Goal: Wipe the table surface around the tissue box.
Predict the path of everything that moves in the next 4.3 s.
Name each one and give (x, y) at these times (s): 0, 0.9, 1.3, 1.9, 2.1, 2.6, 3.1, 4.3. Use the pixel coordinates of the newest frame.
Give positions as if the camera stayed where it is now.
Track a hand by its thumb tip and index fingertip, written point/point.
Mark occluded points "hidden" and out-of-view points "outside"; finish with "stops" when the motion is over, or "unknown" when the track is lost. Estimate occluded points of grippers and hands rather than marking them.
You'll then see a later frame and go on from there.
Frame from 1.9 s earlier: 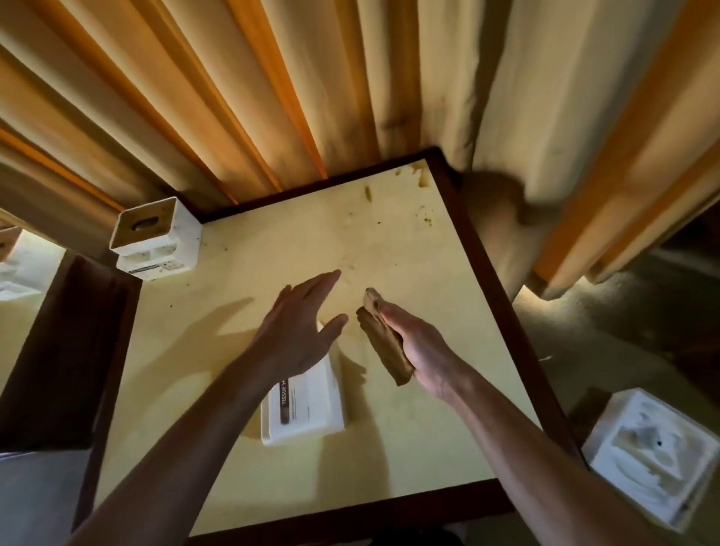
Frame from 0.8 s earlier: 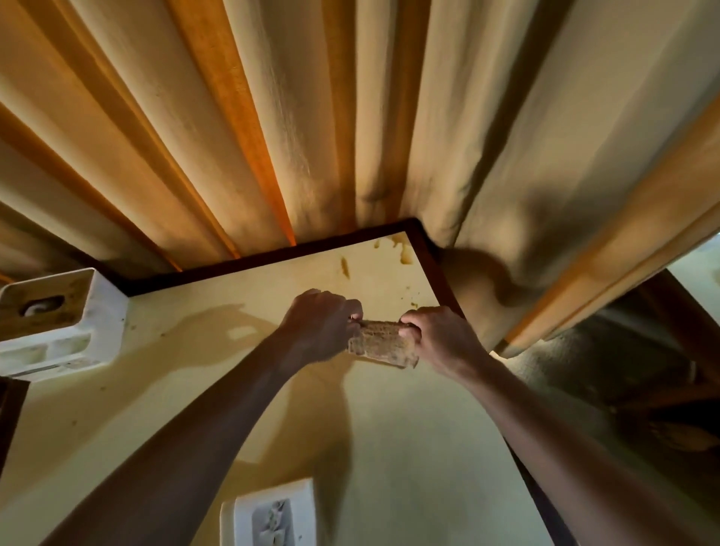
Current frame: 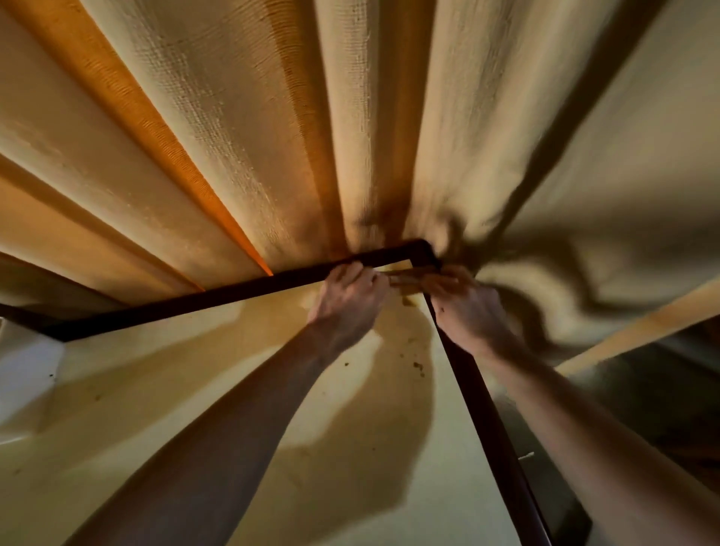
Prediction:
brown folded cloth: (407, 279) (400, 279) (307, 312) (414, 326) (420, 337) (333, 373) (365, 384) (377, 411)
left hand: (371, 300)/(376, 286) (258, 347)/(252, 322) (257, 350)/(251, 322) (257, 349)/(249, 320) (257, 348)/(251, 320) (256, 348)/(251, 320) (268, 349)/(258, 316) (320, 452)/(331, 436)
right hand: (444, 298)/(425, 289) (371, 289)/(386, 261) (275, 333)/(293, 311) (379, 345)/(397, 308) (378, 359)/(399, 321) (299, 406)/(316, 364) (325, 418)/(347, 375) (438, 479)/(419, 460)

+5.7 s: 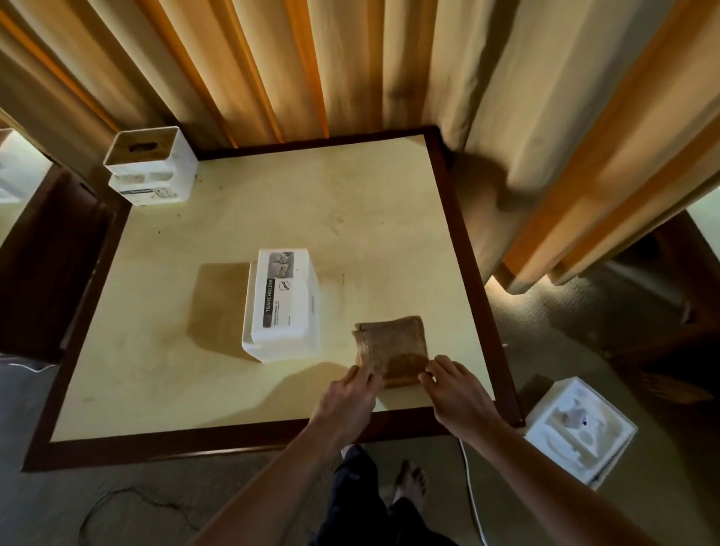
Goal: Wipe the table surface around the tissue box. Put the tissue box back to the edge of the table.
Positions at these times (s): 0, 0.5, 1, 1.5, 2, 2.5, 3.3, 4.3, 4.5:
white tissue box with wooden lid: (281, 304) (281, 304) (287, 304) (292, 307) (328, 238) (387, 185) (407, 153) (409, 149) (410, 147)
left hand: (359, 412)/(377, 380) (351, 347)/(329, 315) (279, 303)/(246, 347) (292, 304)/(295, 315) (331, 254)/(311, 211) (374, 206)/(358, 158) (395, 177)/(380, 139) (394, 179)/(371, 140) (378, 180)/(348, 139)
right hand: (446, 410)/(429, 388) (389, 338)/(389, 325) (258, 250)/(267, 236) (273, 270)/(274, 270) (346, 224)/(330, 180) (394, 200)/(403, 162) (415, 173)/(424, 144) (418, 176)/(438, 147) (425, 179)/(455, 151)

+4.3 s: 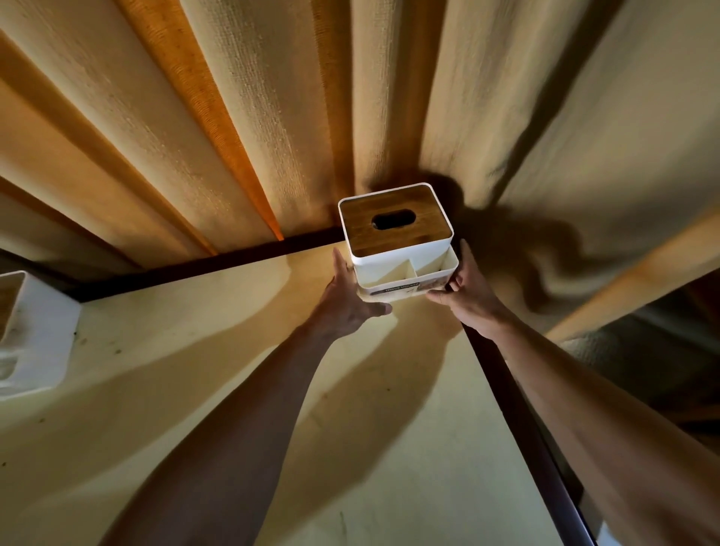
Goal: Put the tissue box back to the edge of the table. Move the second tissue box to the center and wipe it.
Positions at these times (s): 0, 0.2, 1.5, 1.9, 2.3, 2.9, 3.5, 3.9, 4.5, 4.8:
stained white tissue box with wooden lid: (34, 334) (34, 334) (34, 334) (17, 332) (13, 342) (100, 482) outside outside outside outside
left hand: (392, 309)/(347, 249) (371, 322)/(314, 258) outside outside outside outside outside outside outside outside
right hand: (426, 300)/(445, 249) (441, 309)/(475, 259) outside/(21, 350) (2, 392)/(27, 333) (6, 400)/(16, 346) outside/(127, 512) outside outside outside outside

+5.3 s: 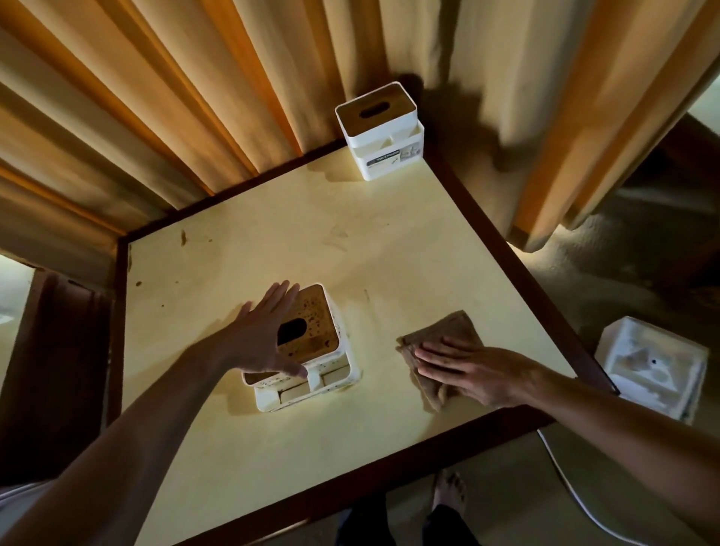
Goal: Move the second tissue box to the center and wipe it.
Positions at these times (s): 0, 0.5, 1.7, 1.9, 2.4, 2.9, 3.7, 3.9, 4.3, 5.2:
brown folded cloth: (441, 355) (426, 342) (342, 355) (338, 331) (325, 320) (347, 364) (330, 314) (349, 352) (358, 369) (331, 318)
right hand: (453, 382)/(421, 358) (422, 357)/(394, 342) (333, 304)/(326, 328) (324, 285)/(307, 311) (333, 326)/(335, 294) (342, 326)/(349, 324) (328, 323)/(331, 295) (341, 351)/(335, 338) (349, 340)/(338, 347) (329, 316)/(335, 291)

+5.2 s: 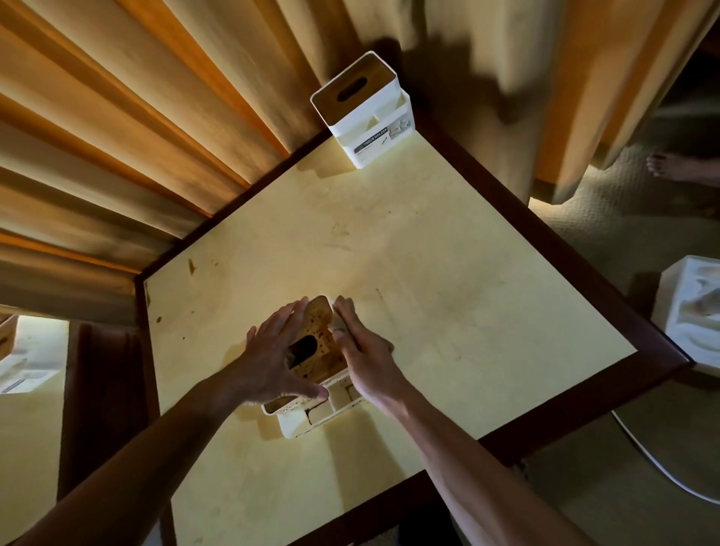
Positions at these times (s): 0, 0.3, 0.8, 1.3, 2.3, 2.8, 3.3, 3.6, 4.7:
brown folded cloth: (342, 329) (380, 362) (370, 341) (383, 337) (361, 351) (354, 359) (326, 344) (346, 360) (326, 323)
stained white tissue box with wooden lid: (308, 366) (310, 366) (313, 365) (309, 365) (296, 378) stops
left hand: (327, 394)/(303, 296) (326, 394)/(303, 296) (327, 396)/(304, 294) (327, 382)/(280, 300) (328, 403)/(260, 307) (306, 432)/(275, 312) (310, 429)/(278, 312) stops
right hand: (337, 329)/(340, 299) (356, 360)/(358, 332) (354, 322)/(354, 307) (377, 309)/(361, 302) (364, 350)/(353, 356) (333, 343)/(340, 323) (319, 325)/(315, 294) (333, 356)/(332, 323) (315, 318)/(309, 297)

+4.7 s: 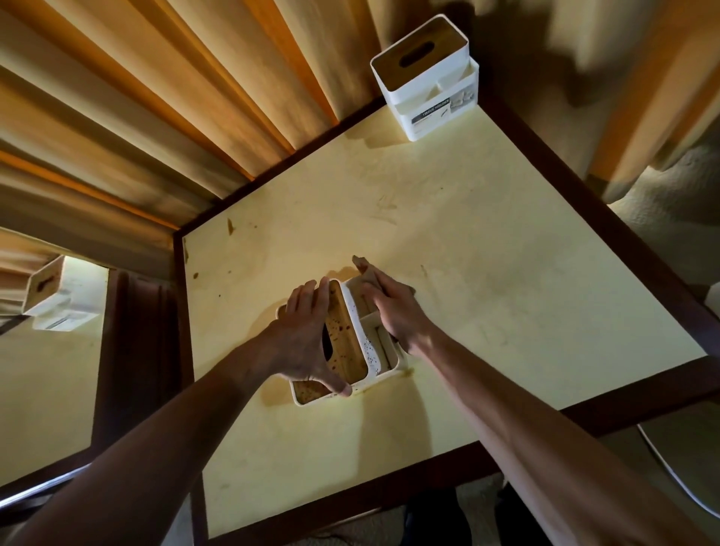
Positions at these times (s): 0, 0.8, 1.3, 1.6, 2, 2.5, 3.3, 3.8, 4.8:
brown folded cloth: (371, 293) (403, 348) (386, 320) (371, 313) (387, 331) (408, 347) (368, 339) (350, 315) (347, 311)
left hand: (352, 392)/(326, 274) (352, 392)/(323, 274) (353, 392)/(325, 275) (354, 392)/(326, 275) (353, 391)/(324, 275) (353, 393)/(324, 275) (333, 401)/(310, 282) stops
right hand: (362, 286)/(356, 266) (385, 333)/(380, 317) (367, 292)/(378, 272) (364, 292)/(359, 263) (370, 327)/(381, 291) (391, 332)/(385, 311) (335, 284)/(326, 304) (323, 284)/(320, 300) (326, 278)/(321, 292)

